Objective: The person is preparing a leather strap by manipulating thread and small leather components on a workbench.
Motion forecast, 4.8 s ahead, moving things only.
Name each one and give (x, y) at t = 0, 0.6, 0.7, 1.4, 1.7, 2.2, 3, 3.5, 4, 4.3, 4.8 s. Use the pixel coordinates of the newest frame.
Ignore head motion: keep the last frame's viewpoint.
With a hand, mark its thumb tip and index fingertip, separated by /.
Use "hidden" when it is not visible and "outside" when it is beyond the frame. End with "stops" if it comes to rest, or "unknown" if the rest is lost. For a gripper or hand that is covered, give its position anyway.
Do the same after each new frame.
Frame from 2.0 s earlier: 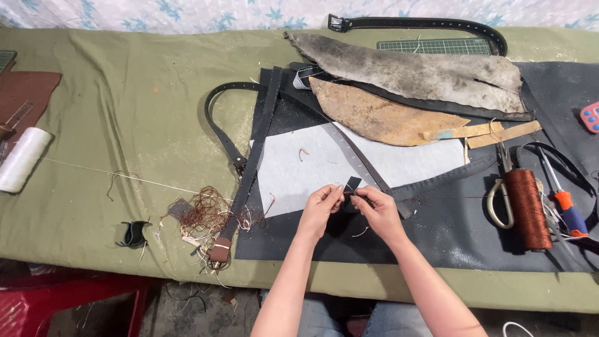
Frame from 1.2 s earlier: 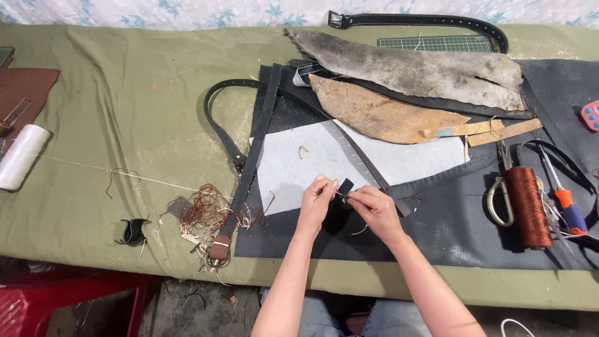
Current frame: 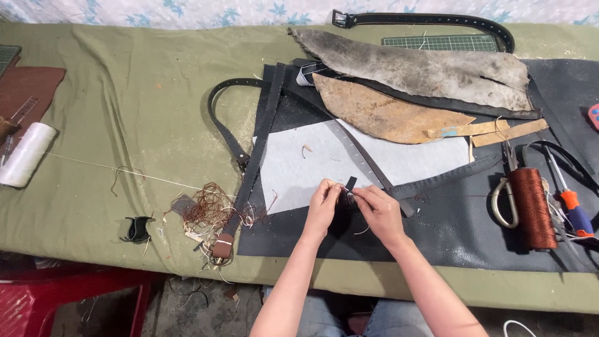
black leather strap with pale backing: (404, 190) (402, 189) (402, 190) (402, 191) (402, 191) (401, 191) (352, 190) (393, 190) (377, 191) (397, 189) (352, 193)
wooden-handled awl: (350, 192) hidden hidden hidden hidden hidden (363, 211) (367, 231) stops
left hand: (337, 185)/(336, 196) (341, 183)/(333, 191) (340, 183)/(332, 190) (338, 188)/(337, 186) (335, 189)/(333, 187) (335, 183)/(334, 186) (323, 177)/(323, 181) (337, 181)/(338, 183) (350, 201)/(341, 175) (350, 200)/(340, 170) (331, 183)/(324, 166)
right hand: (356, 196)/(351, 193) (357, 195)/(351, 189) (358, 196)/(351, 189) (357, 200)/(347, 188) (354, 203)/(342, 189) (351, 202)/(339, 186) (365, 199)/(360, 177) (342, 197)/(342, 188) (402, 166)/(398, 162) (352, 193)/(348, 186) (357, 212)/(358, 199)

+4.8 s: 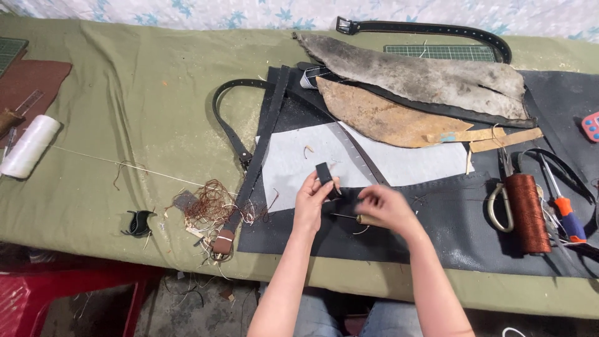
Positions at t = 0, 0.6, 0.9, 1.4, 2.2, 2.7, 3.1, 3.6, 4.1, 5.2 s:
black leather strap with pale backing: (354, 193) (359, 192) (354, 193) (363, 187) (385, 181) (391, 183) stops
wooden-handled awl: (368, 220) (384, 179) (391, 179) (409, 174) (357, 184) (381, 212) (379, 212) (377, 208) (377, 208) (377, 215)
left hand: (334, 183)/(327, 167) (305, 174)/(304, 169) (294, 176)/(291, 177) (293, 177)/(289, 181) (328, 187)/(315, 170) (332, 186)/(323, 174) (333, 186)/(324, 176) (334, 187)/(325, 175) (335, 187)/(328, 176) (340, 187)/(338, 183)
right hand: (358, 212)/(360, 200) (376, 188)/(379, 182) (378, 194)/(386, 191) (393, 188)/(404, 190) (353, 193)/(343, 176) (347, 198)/(339, 186) stops

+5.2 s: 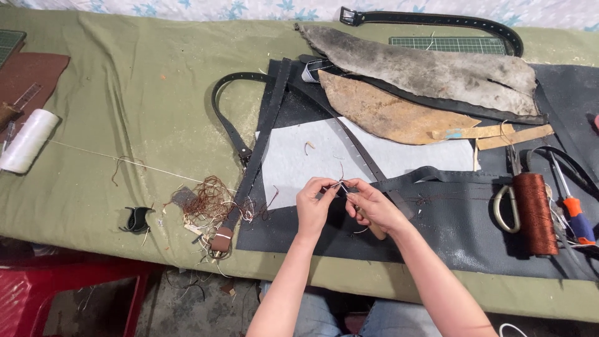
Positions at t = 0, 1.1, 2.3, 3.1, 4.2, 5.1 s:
wooden-handled awl: (373, 227) (355, 209) (352, 210) (352, 208) hidden hidden
left hand: (340, 186)/(338, 183) (348, 198)/(351, 196) (336, 196)/(334, 194) (321, 199)/(323, 199) (330, 197)/(331, 197) (322, 193)/(317, 183)
right hand: (349, 195)/(344, 185) (356, 199)/(353, 200) (344, 206)/(346, 206) (342, 204)/(342, 197) (346, 204)/(340, 197) (349, 210)/(335, 196)

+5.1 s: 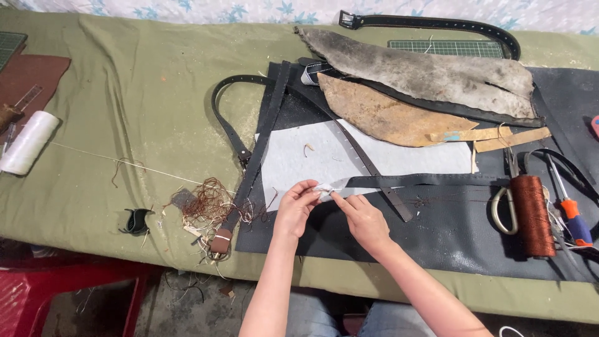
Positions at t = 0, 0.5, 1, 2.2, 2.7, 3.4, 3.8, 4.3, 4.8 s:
black leather strap with pale backing: (393, 181) (393, 180) (404, 179) (374, 180) (406, 179) (408, 180) (410, 179) (394, 182) (394, 181)
wooden-handled awl: hidden hidden (366, 188) (378, 199) hidden hidden hidden hidden (359, 180)
left hand: (321, 193)/(316, 182) (329, 190)/(328, 183) (341, 176)/(338, 177) (349, 177)/(347, 179) (357, 183)/(355, 184) (349, 178)/(347, 182) (343, 178)/(346, 183) (340, 170)/(343, 172) (329, 168)/(335, 169)
right hand: (347, 209)/(334, 196) (345, 203)/(336, 190) (358, 188)/(359, 172) (393, 168)/(386, 174) (362, 178)/(363, 177) (366, 179)/(366, 183) (368, 177)/(365, 174) (346, 190)/(347, 193) (351, 188)/(351, 189)

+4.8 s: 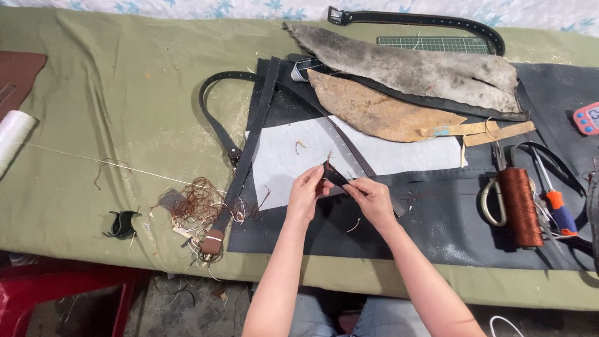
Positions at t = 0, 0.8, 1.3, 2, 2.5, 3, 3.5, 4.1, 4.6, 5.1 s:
black leather strap with pale backing: (388, 179) (398, 181) (397, 181) (395, 181) (395, 181) (394, 181) (395, 181) (410, 177) (413, 188) (407, 186)
wooden-handled awl: (354, 179) (356, 174) hidden hidden hidden hidden hidden (379, 186) (370, 192) (362, 198)
left hand: (323, 168)/(329, 168) (335, 173)/(331, 163) (347, 181)/(345, 169) (348, 186)/(347, 171) (347, 186)/(346, 170) (347, 187)/(346, 170) (343, 181)/(346, 168) (360, 202)/(341, 164) (355, 189)/(353, 182) (348, 186)/(347, 179)
right hand: (346, 187)/(346, 187) (362, 184)/(355, 176) (367, 180)/(358, 170) (358, 187)/(353, 182) (355, 190)/(349, 183) (355, 189)/(349, 184) (361, 186)/(352, 177) (360, 177)/(362, 177) (364, 179)/(366, 173) (360, 195)/(356, 177)

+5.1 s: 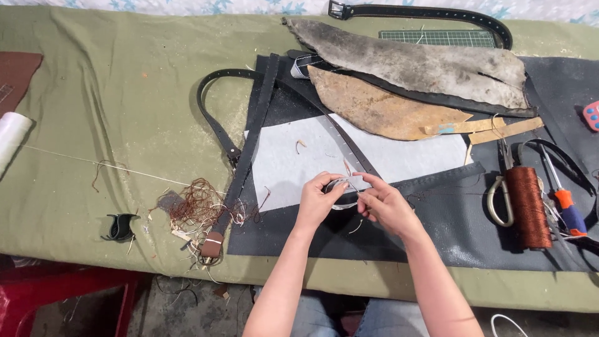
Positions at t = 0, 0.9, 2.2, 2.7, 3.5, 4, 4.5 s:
wooden-handled awl: (363, 198) (367, 205) (360, 200) (365, 204) (368, 208) stops
left hand: (349, 186)/(347, 179) (348, 186)/(346, 180) (346, 178)/(344, 179) (351, 188)/(356, 186) (359, 191)/(364, 188) (358, 189)/(364, 188) (355, 186)/(349, 183)
right hand: (361, 195)/(357, 176) (360, 193)/(354, 181) (357, 188)/(353, 172) (360, 188)/(359, 177) (363, 191)/(363, 188) (365, 188)/(364, 188) (369, 186)/(369, 186)

